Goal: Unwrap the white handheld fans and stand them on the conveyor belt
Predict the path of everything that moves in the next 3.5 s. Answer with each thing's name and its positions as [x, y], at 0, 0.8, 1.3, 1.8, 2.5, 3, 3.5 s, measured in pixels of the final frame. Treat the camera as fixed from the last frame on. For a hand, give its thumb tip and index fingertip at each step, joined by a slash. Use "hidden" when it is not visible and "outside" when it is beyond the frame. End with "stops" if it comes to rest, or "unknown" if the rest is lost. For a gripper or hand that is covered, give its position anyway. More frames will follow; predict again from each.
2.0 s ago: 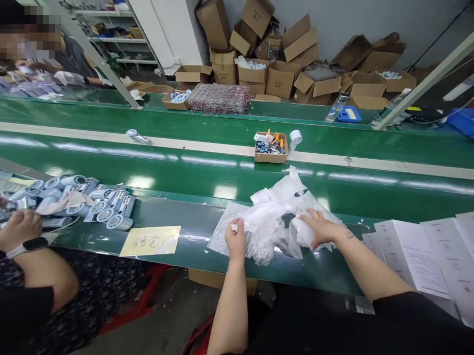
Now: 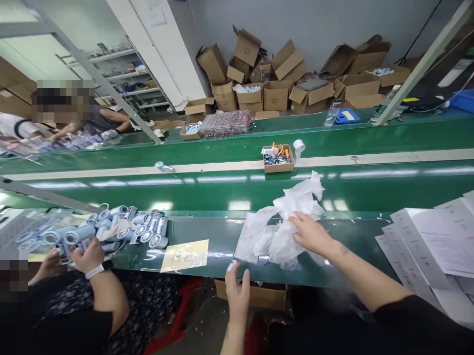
bunch of bubble wrap bags: [281, 225] [275, 229] [280, 233] [295, 233] [293, 237] [286, 224] [286, 224]
left hand: [246, 272]/[240, 264] [260, 241]/[251, 228] [252, 234]/[246, 225] [300, 239]/[289, 216] [327, 256]/[322, 258] [343, 230]/[338, 227] [339, 257]/[332, 251]
right hand: [296, 233]/[286, 220] [291, 203]/[292, 200] [312, 222]/[317, 223] [330, 230]/[322, 229] [370, 226]/[364, 231] [394, 280]/[389, 269] [398, 240]/[386, 240]

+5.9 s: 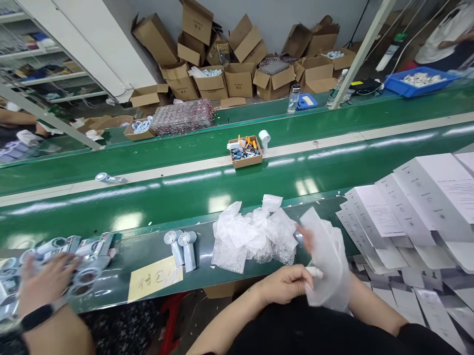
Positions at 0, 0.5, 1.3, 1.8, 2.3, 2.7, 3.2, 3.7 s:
bunch of bubble wrap bags: [326, 261] [336, 270] [343, 251] [326, 249] [329, 248] [365, 303] [324, 267] [311, 257]
left hand: [309, 289]/[310, 292] [281, 221]/[275, 217] [287, 213]/[284, 206] [281, 193]/[280, 200] [283, 262]/[285, 269] [289, 260]/[293, 255] [283, 253]/[280, 250] [282, 273]/[282, 266]

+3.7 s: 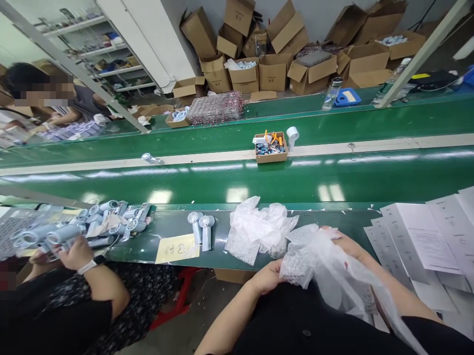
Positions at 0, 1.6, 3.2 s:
bunch of bubble wrap bags: [326, 266] [291, 263] [316, 278]
left hand: [292, 274]/[293, 268] [249, 244]/[249, 250] [242, 213]/[237, 209]
right hand: [325, 240]/[320, 238] [287, 235]/[287, 230] [316, 253]/[309, 228]

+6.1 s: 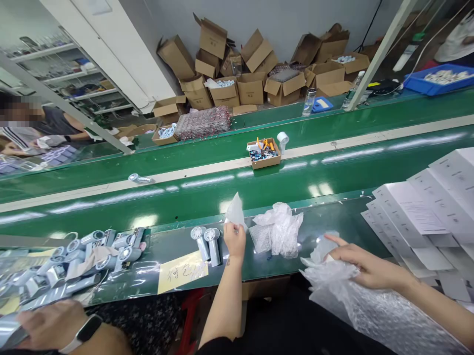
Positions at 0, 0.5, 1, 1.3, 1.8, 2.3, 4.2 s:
bunch of bubble wrap bags: [363, 301] [367, 291] [373, 278] [364, 276] [370, 284] [378, 274] [372, 270]
left hand: [240, 226]/[241, 228] [331, 287]/[333, 283] [202, 237]/[198, 241] [288, 218]/[289, 213] [314, 236]/[317, 231] [293, 229]/[294, 224] [290, 222]/[288, 220]

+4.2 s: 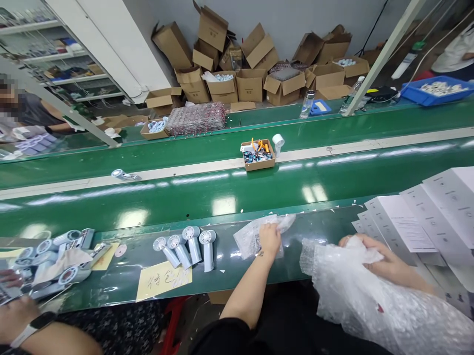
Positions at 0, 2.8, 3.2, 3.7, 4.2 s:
bunch of bubble wrap bags: [359, 291] [253, 237] [249, 236] [250, 243] [250, 243]
white handheld fan: [208, 248] [208, 248] [208, 248] [210, 238] [228, 240]
right hand: [357, 256]/[344, 248] [250, 217]/[253, 210] [257, 245]/[252, 232] [257, 258]/[247, 238] [265, 262]/[262, 254]

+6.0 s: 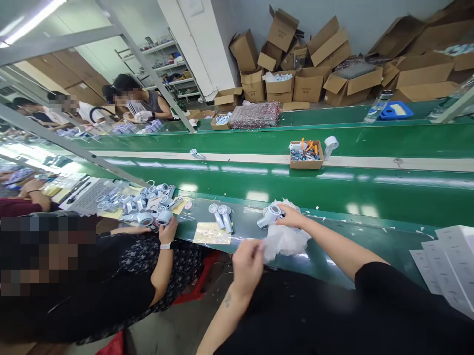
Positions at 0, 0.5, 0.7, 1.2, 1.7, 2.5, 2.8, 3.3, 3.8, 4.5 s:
white handheld fan: hidden [283, 270] [282, 276] [289, 273] [291, 274] [295, 277] [293, 280] [252, 266] [256, 320] outside
single bubble wrap bag: [273, 244] [263, 251] [262, 262] [263, 263] [257, 252] [270, 263] [290, 280] [250, 268] [252, 321] outside
left hand: [260, 248]/[264, 246] [264, 247]/[266, 247] [263, 250]/[265, 257] [261, 274]/[264, 267] [263, 278]/[265, 269] [275, 275]/[279, 269] [281, 286]/[285, 281] [230, 276]/[229, 271] [239, 349]/[238, 335] outside

